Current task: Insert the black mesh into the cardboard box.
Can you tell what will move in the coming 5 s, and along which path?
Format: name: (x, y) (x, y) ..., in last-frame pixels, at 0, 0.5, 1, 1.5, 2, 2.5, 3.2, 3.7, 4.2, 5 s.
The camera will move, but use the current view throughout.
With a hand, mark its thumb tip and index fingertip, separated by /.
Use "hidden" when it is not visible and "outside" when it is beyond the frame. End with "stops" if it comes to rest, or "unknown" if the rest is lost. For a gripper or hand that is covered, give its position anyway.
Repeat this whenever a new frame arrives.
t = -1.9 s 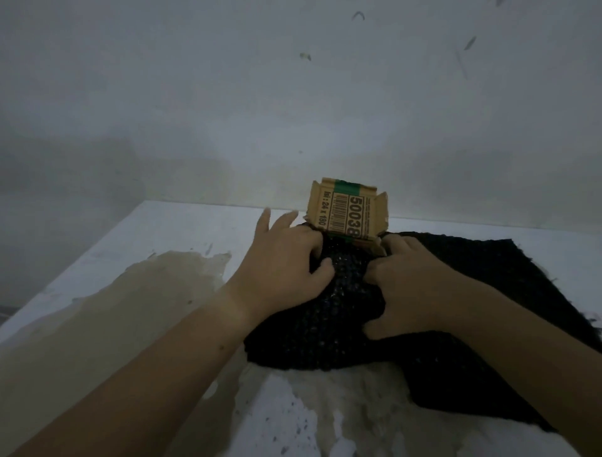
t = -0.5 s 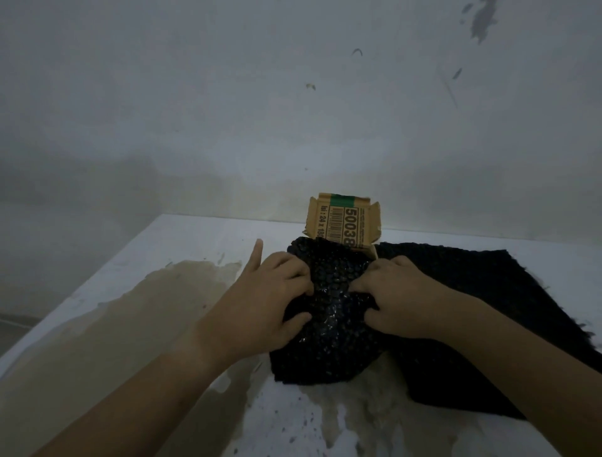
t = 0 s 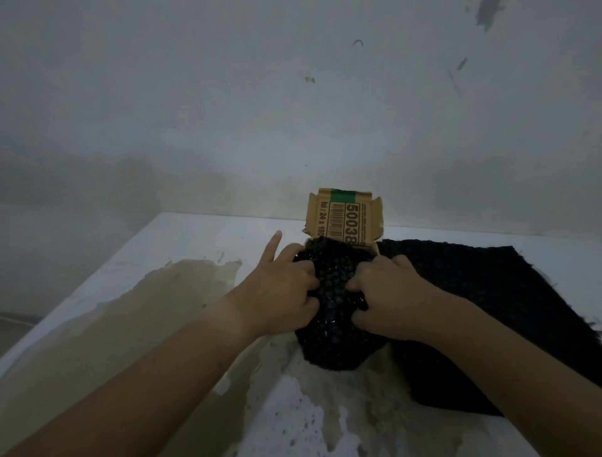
black mesh sheet: (337, 303) (338, 299) (342, 300) (343, 293) (339, 284) (337, 285) (332, 286) (327, 287) (330, 282) (330, 272)
small open cardboard box: (340, 256) (340, 256) (340, 256) (340, 256) (340, 256) (340, 256) (340, 256) (340, 256) (340, 256) (338, 273)
left hand: (314, 292)/(304, 301) (304, 288)/(314, 277) (324, 302)/(335, 285) (321, 311)/(329, 292) (317, 276)/(325, 267) (329, 308)/(327, 286) (312, 289)/(314, 300) (309, 303)/(315, 286) (312, 284)/(317, 269) (326, 277)/(305, 270)
right hand: (347, 313)/(352, 300) (382, 286)/(369, 281) (373, 312)/(360, 289) (377, 308)/(368, 295) (377, 282)/(385, 267) (364, 322)/(380, 314) (357, 309)/(361, 297) (341, 313)/(331, 300) (345, 318)/(329, 285) (344, 307)/(334, 288)

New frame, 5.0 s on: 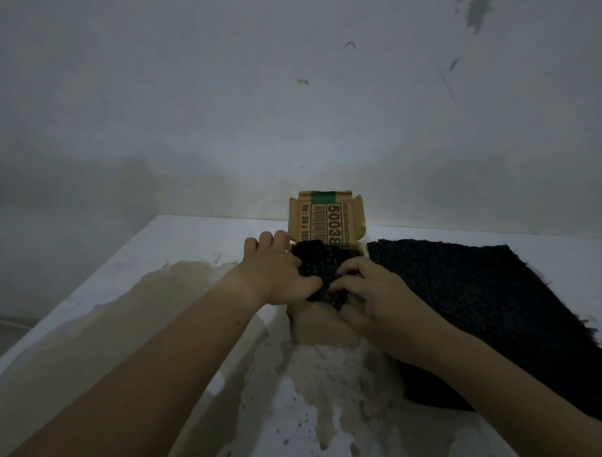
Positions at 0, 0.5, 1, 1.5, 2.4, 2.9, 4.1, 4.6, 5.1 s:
left hand: (319, 277)/(299, 271) (304, 282)/(308, 267) (298, 286)/(302, 269) (302, 281)/(311, 255) (306, 292)/(309, 271) (312, 283)/(317, 260) (308, 284)/(323, 251) (311, 270)/(310, 258) (300, 278)/(297, 274)
right hand: (337, 306)/(327, 288) (327, 316)/(328, 304) (330, 313)/(315, 294) (337, 323)/(320, 295) (334, 322)/(332, 254) (339, 316)/(348, 285) (356, 297)/(359, 288) (352, 311)/(360, 292) (352, 308)/(362, 302)

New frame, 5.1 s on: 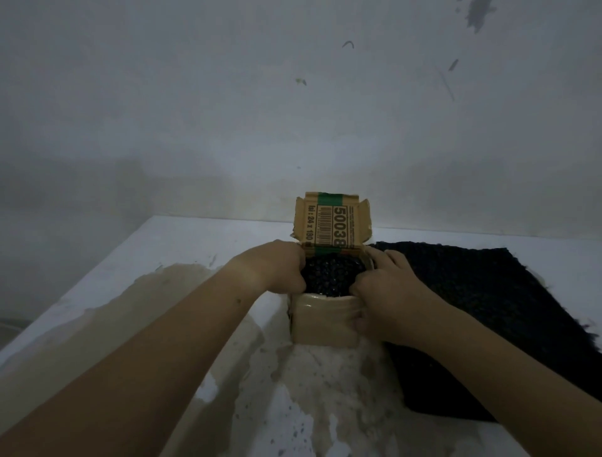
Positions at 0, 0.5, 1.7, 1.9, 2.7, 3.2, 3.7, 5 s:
black mesh sheet: (478, 313) (478, 325) (394, 243) (348, 221) (312, 272) (326, 296) (323, 296) (338, 299)
small open cardboard box: (330, 272) (341, 228) stops
left hand: (296, 282)/(294, 278) (430, 374)/(430, 358) (311, 252)/(346, 245) (210, 272)/(229, 263) (263, 270)/(245, 235) (315, 282)/(312, 252) (318, 282)/(324, 254) (330, 287)/(327, 266)
right hand: (349, 313)/(359, 307) (476, 400)/(459, 341) (411, 339)/(430, 339) (368, 314)/(378, 309) (377, 371)/(400, 350) (351, 287)/(355, 264) (336, 281)/(335, 255) (342, 333)/(366, 301)

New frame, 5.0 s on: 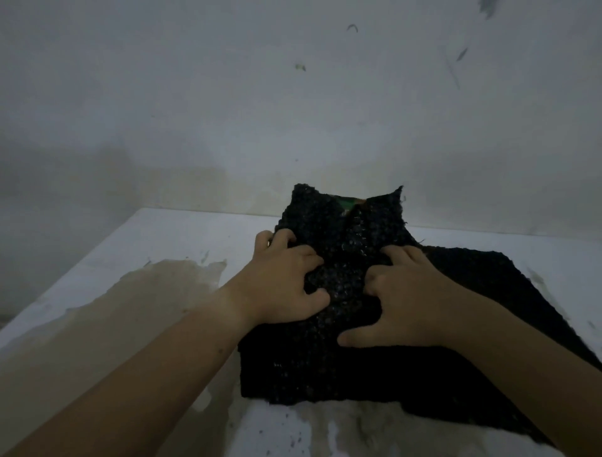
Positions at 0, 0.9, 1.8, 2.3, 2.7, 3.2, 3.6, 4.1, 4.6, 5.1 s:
black mesh sheet: (337, 300) (341, 307) (342, 304) (339, 318) (327, 323) (327, 325) (343, 317) (331, 323) (323, 319) (328, 318)
left hand: (329, 288)/(325, 264) (337, 293)/(322, 281) (339, 291)/(317, 266) (335, 288)/(320, 266) (351, 292)/(327, 282) (347, 296)/(330, 282) (346, 291)/(326, 269) (346, 290)/(320, 271) (342, 293)/(316, 281) (343, 297)/(334, 253)
right hand: (342, 338)/(366, 302) (352, 331)/(366, 279) (353, 351)/(369, 307) (351, 346)/(353, 265) (339, 334)/(349, 269) (353, 344)/(344, 256) (348, 338)/(340, 266) (346, 338)/(341, 241) (350, 340)/(335, 256) (377, 330)/(368, 258)

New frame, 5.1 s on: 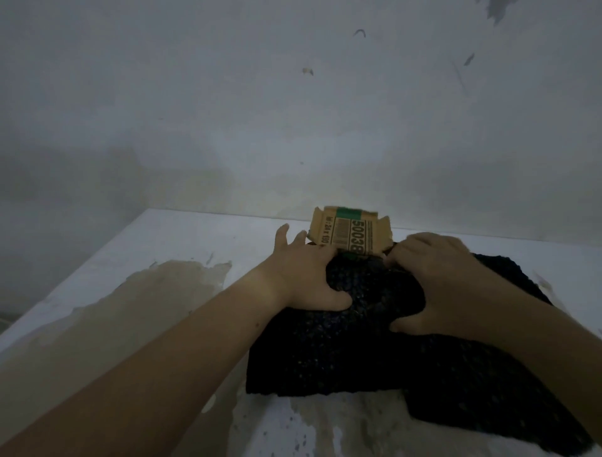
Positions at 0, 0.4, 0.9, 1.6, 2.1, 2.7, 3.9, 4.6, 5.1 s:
black mesh sheet: (334, 320) (334, 320) (329, 320) (326, 323) (348, 319) (341, 315) (341, 308) (339, 297) (335, 301)
left hand: (349, 299)/(340, 255) (355, 297)/(325, 281) (336, 302)/(331, 260) (339, 295)/(336, 256) (330, 308)/(325, 281) (314, 314)/(318, 295) (326, 312)/(323, 302) (335, 291)/(326, 269) (344, 285)/(334, 266)
right hand: (384, 333)/(374, 261) (379, 346)/(377, 309) (375, 343)/(374, 296) (379, 338)/(372, 311) (396, 358)/(405, 330) (400, 326)/(388, 300) (375, 307)/(381, 318) (383, 322)/(366, 298) (358, 323)/(359, 319)

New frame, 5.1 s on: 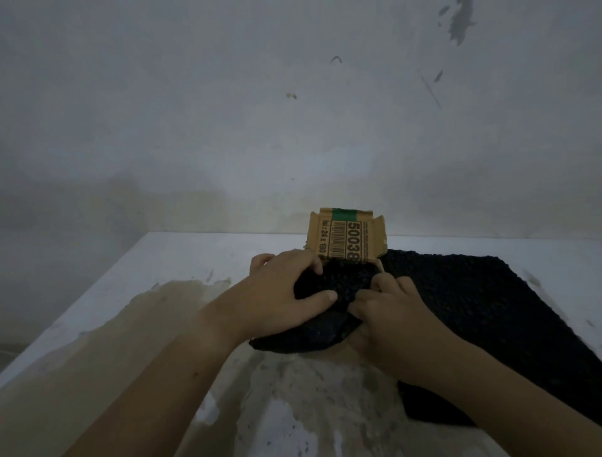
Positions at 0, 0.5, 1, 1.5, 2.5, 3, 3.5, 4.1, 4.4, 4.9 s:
black mesh sheet: (327, 309) (331, 286) (332, 289) (331, 287) (336, 286) (348, 284) (344, 286) (337, 292) (344, 289) (346, 290)
small open cardboard box: (343, 285) (343, 285) (343, 285) (343, 285) (338, 288) (337, 286) (344, 291) (333, 301) (331, 294) (338, 295)
left hand: (334, 293)/(325, 276) (314, 285)/(308, 266) (312, 300)/(319, 292) (321, 284)/(320, 271) (312, 282)/(322, 266) (306, 295)/(305, 288) (319, 297)/(317, 285) (316, 296)/(314, 288) (317, 299)/(328, 269) (319, 300)/(334, 273)
right hand: (350, 328)/(353, 325) (345, 320)/(346, 312) (354, 327)/(348, 316) (336, 325)/(331, 321) (338, 330)/(318, 313) (362, 294)/(366, 255) (363, 306)/(366, 270) (357, 320)/(329, 266) (358, 312)/(335, 266) (370, 292)/(380, 288)

